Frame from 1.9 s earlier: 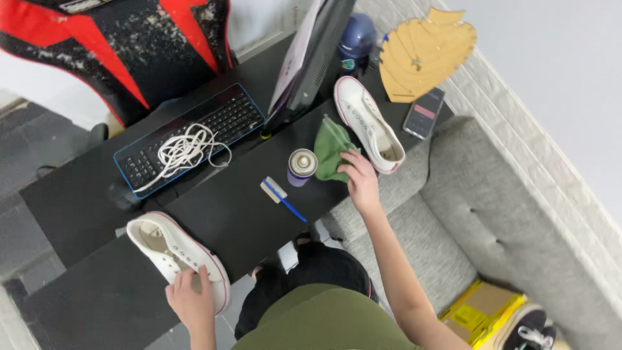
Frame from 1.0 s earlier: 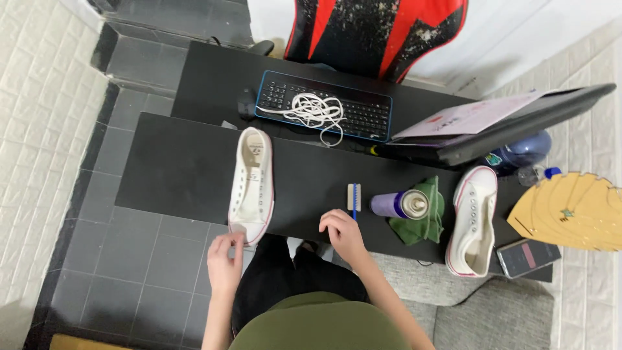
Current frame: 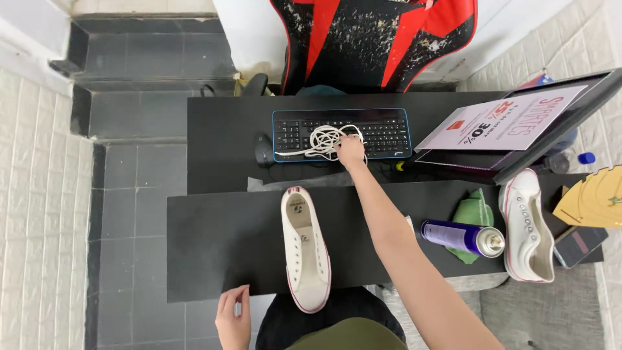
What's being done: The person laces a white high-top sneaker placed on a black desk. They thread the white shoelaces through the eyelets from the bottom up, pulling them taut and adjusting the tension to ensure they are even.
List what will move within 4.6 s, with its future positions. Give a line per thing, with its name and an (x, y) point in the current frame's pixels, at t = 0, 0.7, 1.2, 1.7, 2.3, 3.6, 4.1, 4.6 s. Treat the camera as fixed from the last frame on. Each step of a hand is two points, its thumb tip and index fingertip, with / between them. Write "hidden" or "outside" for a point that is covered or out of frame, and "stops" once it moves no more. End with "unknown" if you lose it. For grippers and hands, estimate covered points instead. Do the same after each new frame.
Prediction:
white flat shoelace: (330, 142) (332, 136) (358, 182) (372, 250) (445, 344) outside outside outside
left hand: (246, 292)/(248, 287) (243, 226)/(247, 222) (327, 181)/(330, 178) (367, 226)/(373, 218) (411, 271)/(419, 278) outside outside outside
right hand: (334, 144)/(340, 141) (340, 133)/(339, 141) (394, 190)/(390, 183) (423, 274)/(413, 267) outside (515, 340)/(508, 346) (469, 344)/(451, 338) outside

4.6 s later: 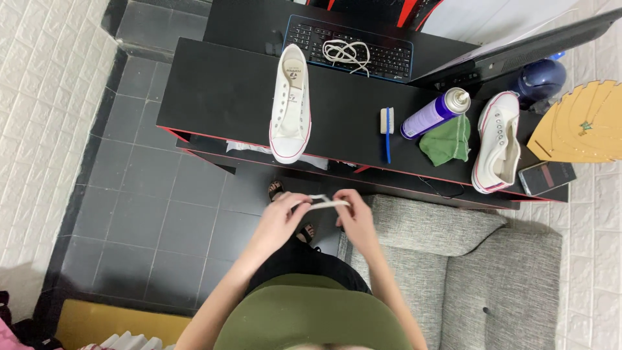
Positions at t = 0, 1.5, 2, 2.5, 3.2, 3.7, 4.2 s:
white flat shoelace: (322, 203) (290, 180) (275, 168) (272, 177) (272, 169) (279, 169) (297, 136)
left hand: (307, 205)/(311, 201) (283, 181)/(288, 178) (275, 148)/(277, 148) (288, 128)/(286, 131) (299, 129)/(298, 134) (294, 135)/(294, 130) (294, 137)/(295, 131)
right hand: (338, 201)/(334, 197) (297, 191)/(291, 195) (296, 155)/(296, 149) (297, 132)/(303, 130) (307, 131)/(305, 127) (324, 128)/(324, 126) (303, 130)/(305, 126)

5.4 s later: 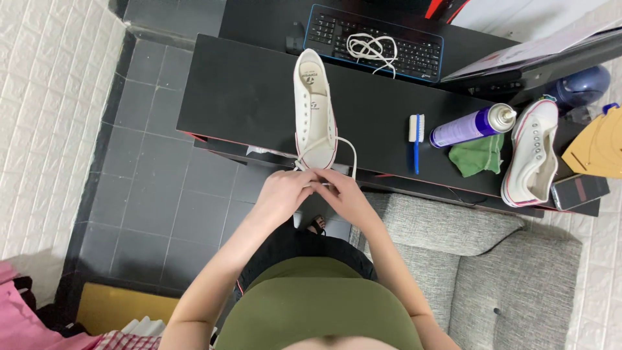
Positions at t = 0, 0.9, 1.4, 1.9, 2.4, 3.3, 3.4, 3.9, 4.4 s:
white flat shoelace: (321, 160) (329, 146) (308, 146) (308, 146) (312, 141) (307, 148) (306, 147) (308, 143) (308, 142)
left hand: (314, 186)/(314, 184) (309, 139)/(296, 136) (297, 137)/(299, 137) (298, 142)/(299, 139) (277, 130)/(281, 129) (287, 143)/(285, 145) (285, 137)/(285, 142) (206, 126)/(209, 130) (281, 167)/(273, 147)
right hand: (314, 184)/(308, 170) (324, 154)/(324, 152) (302, 138)/(305, 139) (304, 142)/(303, 140) (307, 168)/(315, 145) (321, 160)/(329, 151) (327, 153)/(334, 133) (386, 144)/(384, 148) (322, 167)/(325, 161)

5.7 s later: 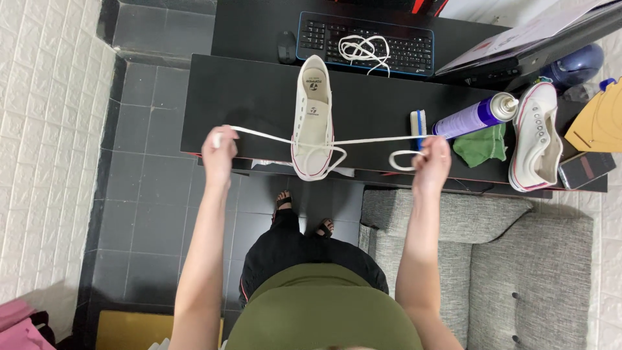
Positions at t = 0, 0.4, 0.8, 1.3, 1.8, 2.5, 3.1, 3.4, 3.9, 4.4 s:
white flat shoelace: (315, 147) (314, 147) (315, 152) (312, 145) (313, 145) (311, 144) (312, 145) (311, 141) (308, 137) (288, 240)
left hand: (231, 135)/(237, 136) (195, 126)/(199, 128) (303, 151)/(298, 144) (241, 137)/(237, 142) (299, 148)/(297, 143) (287, 143)/(291, 142) (279, 179)/(285, 178) (276, 226)/(283, 233) (292, 259)/(299, 267) (282, 303)/(281, 314)
right hand: (441, 138)/(425, 145) (423, 140)/(419, 140) (328, 146)/(329, 142) (376, 150)/(377, 151) (329, 148)/(332, 141) (329, 148)/(328, 146) (346, 182)/(337, 186) (367, 200)/(358, 198) (331, 246)/(320, 254) (289, 341)/(282, 319)

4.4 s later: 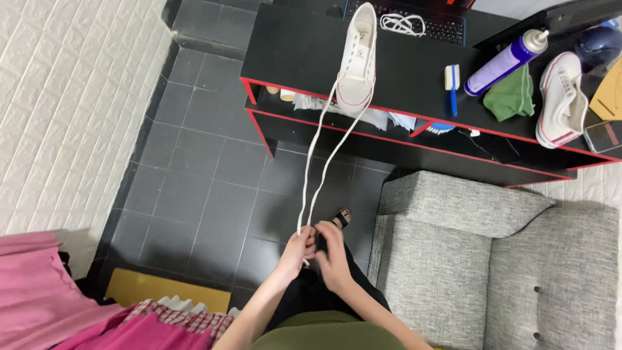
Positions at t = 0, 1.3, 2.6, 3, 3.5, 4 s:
white flat shoelace: (326, 160) (340, 222) (335, 235) (331, 241) (335, 240) (338, 200)
left hand: (311, 226)/(309, 236) (326, 316)/(336, 324) (332, 275)/(343, 275) (326, 286)/(338, 288) (329, 319)/(331, 323) (328, 207)/(348, 211)
right hand: (319, 249)/(315, 227) (333, 262)/(323, 267) (362, 297)/(344, 298) (355, 295)/(340, 291) (330, 289)/(317, 284) (320, 287)/(314, 295)

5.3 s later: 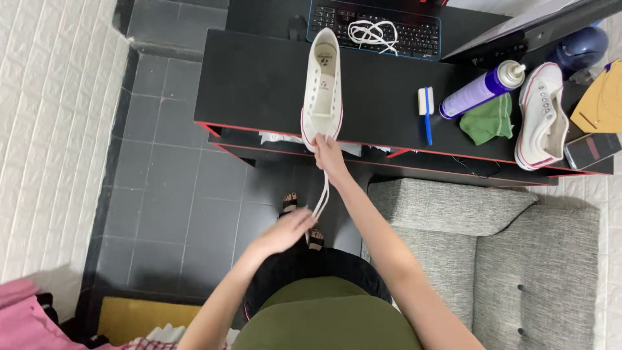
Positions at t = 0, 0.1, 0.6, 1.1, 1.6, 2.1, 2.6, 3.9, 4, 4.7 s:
white flat shoelace: (324, 180) (319, 178) (319, 135) (320, 126) (330, 134) (320, 137) (321, 123) (327, 128) (326, 127) (328, 161)
left hand: (314, 216)/(315, 215) (301, 188)/(306, 177) (328, 131)/(343, 112) (332, 126)/(335, 118) (322, 141)/(332, 126) (322, 148)/(328, 148) (268, 148)/(270, 151) (271, 203)/(282, 192) (294, 199)/(303, 192) (337, 188)/(330, 195)
right hand: (316, 135)/(313, 144) (317, 136)/(315, 146) (323, 133)/(316, 147) (326, 124)/(321, 142) (338, 135)/(332, 145) (319, 160)/(315, 153) (378, 173)/(372, 169) (381, 209)/(377, 186) (369, 213)/(369, 189) (369, 189)/(366, 183)

